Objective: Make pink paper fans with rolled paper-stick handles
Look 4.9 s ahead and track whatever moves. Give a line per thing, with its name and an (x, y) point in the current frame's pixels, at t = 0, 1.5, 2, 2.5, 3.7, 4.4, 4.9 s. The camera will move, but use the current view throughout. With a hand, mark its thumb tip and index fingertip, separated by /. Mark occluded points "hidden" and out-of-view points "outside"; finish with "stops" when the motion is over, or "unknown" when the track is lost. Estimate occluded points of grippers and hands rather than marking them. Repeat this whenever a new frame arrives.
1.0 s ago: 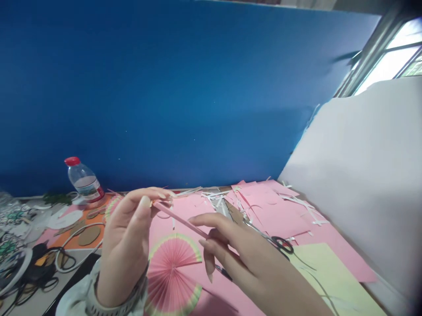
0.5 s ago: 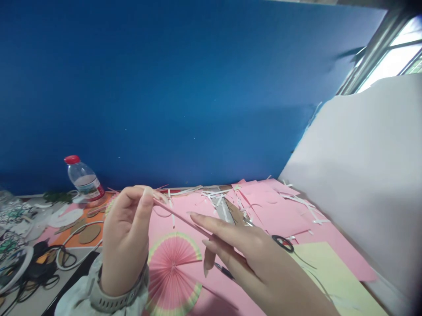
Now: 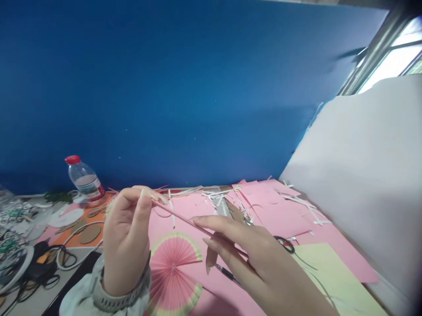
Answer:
rolled pink paper stick: (198, 227) (193, 243) (198, 236) (199, 243) (198, 240) (198, 238) (201, 236)
right hand: (213, 238)/(190, 221) (206, 244)/(216, 259) (210, 237)/(197, 243) (212, 243)/(207, 247) (216, 246)/(218, 238) (224, 246)/(211, 246) (228, 243)/(212, 250)

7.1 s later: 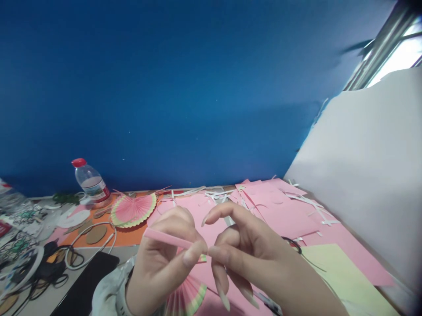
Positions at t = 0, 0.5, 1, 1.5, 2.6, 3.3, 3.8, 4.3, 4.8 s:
rolled pink paper stick: (201, 248) (197, 257) (197, 262) (194, 276) (206, 261) (211, 255) (214, 247) (207, 258) (205, 264)
left hand: (196, 245)/(201, 250) (188, 253)/(199, 259) (185, 253)/(194, 262) (186, 280)/(194, 283) (184, 310)/(188, 239) (183, 249)/(189, 234) (181, 227)/(192, 232) (177, 243)/(178, 248) (172, 249)/(172, 250)
right hand: (209, 242)/(205, 228) (203, 249)/(202, 233) (202, 252)/(203, 235) (203, 266)/(200, 245) (214, 254)/(212, 242) (227, 243)/(216, 235) (228, 239)/(216, 231) (215, 254)/(207, 242) (210, 263)/(205, 246)

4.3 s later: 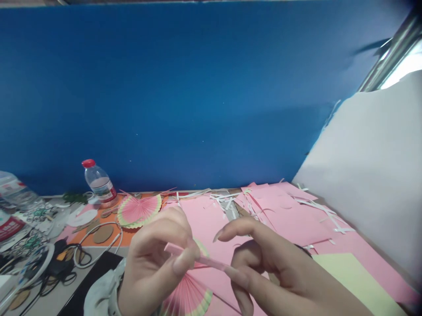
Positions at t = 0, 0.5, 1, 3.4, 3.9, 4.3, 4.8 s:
rolled pink paper stick: (218, 265) (217, 271) (214, 278) (215, 280) (209, 281) stops
left hand: (188, 248)/(189, 253) (183, 255)/(184, 255) (181, 261)/(177, 265) (175, 291)/(181, 250) (154, 276)/(153, 274) unknown
right hand: (225, 260)/(217, 247) (221, 270)/(215, 252) (223, 274)/(214, 254) unknown

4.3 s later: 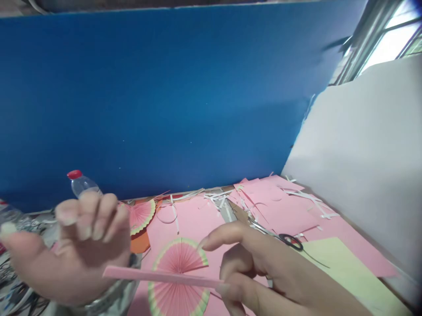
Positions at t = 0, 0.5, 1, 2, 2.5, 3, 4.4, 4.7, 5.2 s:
rolled pink paper stick: (191, 281) (190, 280) (181, 285) (198, 267) (201, 262) (199, 246) (195, 234) stops
right hand: (224, 278)/(203, 257) (219, 273)/(201, 240) (209, 275)/(190, 238) (220, 262)/(200, 230) (219, 264)/(207, 265) (221, 244)/(218, 261) (214, 237)/(229, 258) (222, 245)/(229, 263) (218, 243)/(221, 261)

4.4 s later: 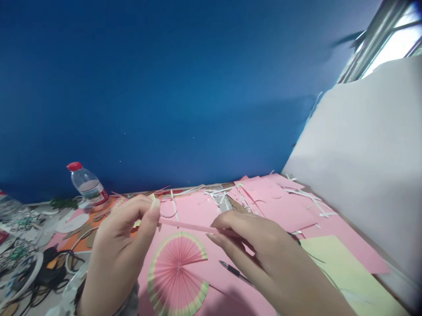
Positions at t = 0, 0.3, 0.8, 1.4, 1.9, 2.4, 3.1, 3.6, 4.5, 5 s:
rolled pink paper stick: (198, 228) (200, 232) (198, 231) (197, 241) (201, 237) (203, 236) (202, 224) (214, 217) (213, 220) (221, 215)
left hand: (156, 206)/(158, 226) (157, 206)/(161, 226) (161, 207)/(164, 229) (166, 223)/(168, 248) (162, 219)/(165, 242) (164, 217)/(166, 237) (153, 206)/(155, 229) unknown
right hand: (217, 231)/(233, 252) (225, 239)/(232, 257) (221, 238)/(224, 255) (216, 246)/(211, 253) (212, 240)/(227, 252) (221, 239)/(222, 250) (237, 228)/(224, 228) (254, 222)/(239, 233) (253, 229)/(240, 237) (257, 219)/(242, 226)

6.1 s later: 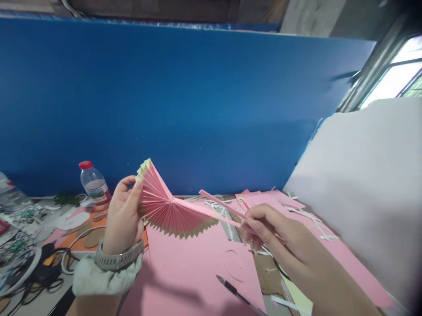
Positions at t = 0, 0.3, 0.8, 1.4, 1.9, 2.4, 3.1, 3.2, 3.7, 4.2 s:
rolled pink paper stick: (234, 211) (213, 214) (234, 206) (250, 218) (260, 211) (285, 195) (240, 214) (226, 212) (223, 199) (223, 199)
pink pleated paper fan with yellow-green rim: (173, 202) (165, 194) (190, 212) (218, 241) (225, 237) (225, 252) (210, 244) (211, 246) (213, 248) (218, 255)
left hand: (144, 178)/(140, 179) (139, 179)/(141, 181) (147, 187)/(145, 176) (223, 274)/(219, 230) (203, 224)/(205, 228) (190, 222)/(188, 236) (180, 206)/(181, 217) (181, 207)/(182, 216) (180, 212)/(183, 221) (186, 236)/(191, 227)
right hand: (253, 218)/(252, 235) (230, 219)/(229, 235) (252, 217)/(246, 220) (268, 224)/(259, 227) (280, 217)/(267, 217) (291, 207)/(287, 209) (256, 217)/(248, 225) (251, 219)/(245, 227) (248, 217)/(245, 226) (250, 232)/(247, 229)

